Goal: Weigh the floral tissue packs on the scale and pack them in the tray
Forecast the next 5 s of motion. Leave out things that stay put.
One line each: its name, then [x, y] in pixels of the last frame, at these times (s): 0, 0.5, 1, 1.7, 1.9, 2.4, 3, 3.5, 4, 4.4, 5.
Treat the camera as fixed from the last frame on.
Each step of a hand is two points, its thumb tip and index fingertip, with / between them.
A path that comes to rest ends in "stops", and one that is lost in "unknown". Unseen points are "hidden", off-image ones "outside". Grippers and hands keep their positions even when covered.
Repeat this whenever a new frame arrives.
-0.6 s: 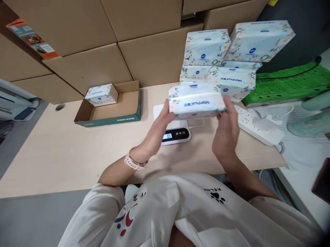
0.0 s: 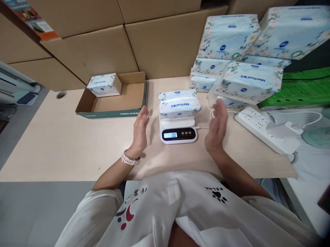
floral tissue pack: [179, 104] [179, 104] [179, 104] [179, 104] [179, 104] [179, 104] [179, 104] [179, 104] [156, 84] [125, 94] [129, 92]
left hand: [147, 113]/[147, 106] [143, 120]/[149, 116] [140, 119]/[148, 118] [140, 119]/[148, 118] [140, 118]/[150, 117] [139, 117]/[151, 115] [139, 117]/[151, 115] [144, 114]/[152, 111] [139, 88]/[137, 74] [120, 100]/[116, 98] [113, 104]/[108, 94]
right hand: [214, 119]/[218, 99] [239, 118]/[239, 97] [236, 111]/[217, 100] [225, 108]/[203, 103] [224, 108]/[203, 102] unknown

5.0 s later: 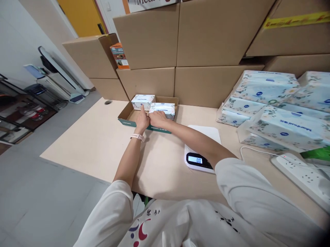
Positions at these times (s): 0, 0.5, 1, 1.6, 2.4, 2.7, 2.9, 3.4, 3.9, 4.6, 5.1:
floral tissue pack: [163, 110] [161, 113] [160, 107] [161, 102] stops
floral tissue pack: [290, 128] [290, 128] [290, 128] [290, 128] [226, 128] [209, 132] stops
left hand: [148, 117]/[145, 108] [148, 118]/[150, 119] [148, 116]/[151, 118] [160, 108]/[164, 104] [213, 128]/[208, 115] [188, 134]/[186, 124] [173, 130]/[177, 124] [174, 130]/[181, 130] stops
right hand: [146, 122]/[148, 117] [141, 100]/[148, 103] [162, 115]/[156, 104] [243, 133]/[239, 116] unknown

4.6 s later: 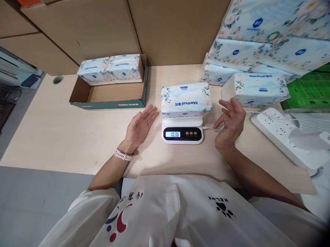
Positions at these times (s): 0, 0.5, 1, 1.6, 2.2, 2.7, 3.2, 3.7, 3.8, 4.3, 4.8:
floral tissue pack: [186, 100] [186, 100] [186, 100] [186, 100] [156, 81] [89, 93] [98, 86] [93, 86] stops
floral tissue pack: [256, 89] [256, 89] [256, 89] [256, 89] [256, 89] [256, 89] [256, 89] [250, 89] [253, 89] [200, 90] [183, 100]
left hand: [142, 109]/[155, 106] [141, 109]/[155, 106] [142, 110]/[158, 105] [144, 112]/[159, 107] [124, 101]/[131, 78] [81, 90]/[70, 90] [101, 93]/[90, 89] [232, 70]/[224, 80] unknown
right hand: [236, 119]/[229, 99] [235, 119]/[229, 100] [225, 119]/[222, 97] [222, 118]/[217, 96] [171, 112]/[176, 78] [79, 106]/[103, 101] [221, 100]/[224, 85] [282, 83]/[279, 86] [283, 80]/[272, 89] [228, 105]/[227, 85] [238, 114]/[230, 97]

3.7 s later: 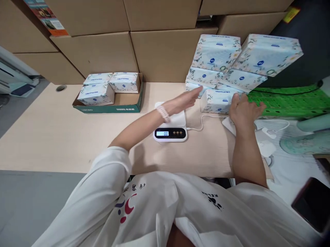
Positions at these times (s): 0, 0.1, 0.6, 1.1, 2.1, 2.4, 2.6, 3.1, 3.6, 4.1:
floral tissue pack: [219, 101] [221, 101] [181, 97] [170, 105] [170, 105] [170, 105] [170, 105] [170, 105] [143, 80] [123, 94]
right hand: [235, 96]/[236, 99] [236, 95]/[232, 101] [198, 106]/[199, 95] [207, 113]/[202, 103] [207, 118]/[199, 106] [205, 118]/[196, 107] [204, 117]/[196, 107] [199, 116]/[193, 105] [156, 94]/[160, 77] [130, 101]/[131, 91]

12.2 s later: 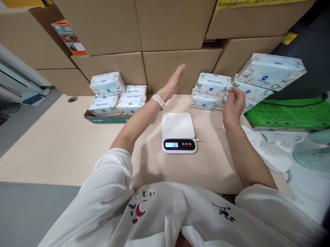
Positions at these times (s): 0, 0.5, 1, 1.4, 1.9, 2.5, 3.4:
floral tissue pack: [213, 85] [200, 91] [179, 115] stops
left hand: [178, 65]/[182, 67] [188, 89]/[185, 81] [159, 125]/[158, 112] [151, 124]/[156, 119] [144, 119]/[157, 121] stops
right hand: [231, 92]/[230, 88] [206, 106]/[207, 95] [199, 135]/[202, 120] [228, 131]/[221, 118] [230, 128]/[218, 117] [230, 128]/[217, 117] [235, 128]/[218, 119]

